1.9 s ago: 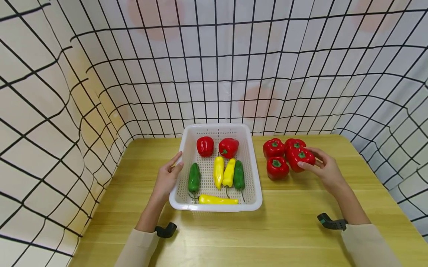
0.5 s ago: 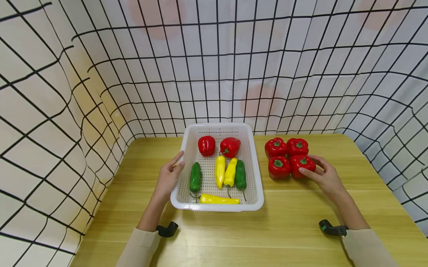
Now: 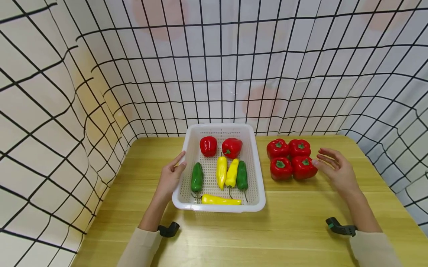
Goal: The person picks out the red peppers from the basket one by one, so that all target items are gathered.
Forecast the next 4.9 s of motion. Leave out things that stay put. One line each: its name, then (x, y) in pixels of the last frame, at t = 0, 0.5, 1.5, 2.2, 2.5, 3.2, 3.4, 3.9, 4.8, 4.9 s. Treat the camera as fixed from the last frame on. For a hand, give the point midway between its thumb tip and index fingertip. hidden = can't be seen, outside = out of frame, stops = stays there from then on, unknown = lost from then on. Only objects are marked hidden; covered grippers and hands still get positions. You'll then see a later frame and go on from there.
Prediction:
right hand: (318, 156) (302, 141) (244, 136) (230, 140) (229, 142) (227, 148) (227, 149) (226, 152) (228, 146) (229, 145)

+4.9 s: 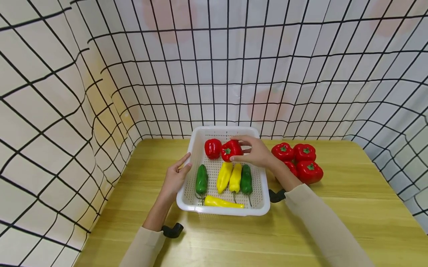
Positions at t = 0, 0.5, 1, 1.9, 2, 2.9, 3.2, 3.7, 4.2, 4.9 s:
red bell pepper: (231, 151) (241, 150) (256, 152) (290, 171) (292, 172) (293, 189) (291, 191) (293, 192) (296, 189) (296, 189)
right hand: (234, 148) (245, 147) (263, 148) (297, 167) (299, 169) (300, 186) (298, 187) (300, 187) (309, 172) (269, 142)

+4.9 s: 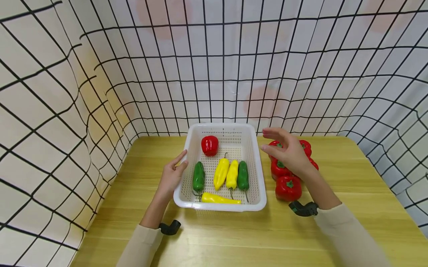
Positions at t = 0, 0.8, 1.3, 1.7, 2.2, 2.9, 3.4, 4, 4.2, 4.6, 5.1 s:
red bell pepper: (210, 145) (210, 145) (210, 145) (210, 145) (209, 147) (212, 155) (213, 152) (217, 145) (220, 145) (234, 143) (264, 149)
right hand: (265, 138) (224, 123) (215, 127) (214, 134) (212, 143) (212, 150) (213, 149) (217, 143) (221, 143) (235, 139) (266, 146)

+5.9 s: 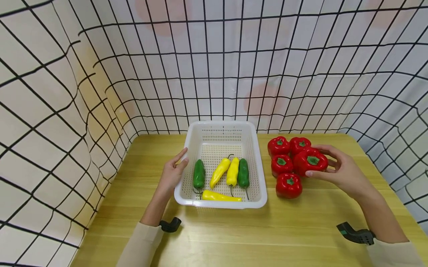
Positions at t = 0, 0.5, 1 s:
red bell pepper: (310, 162) (321, 176) (317, 183)
right hand: (311, 159) (324, 172) (318, 178)

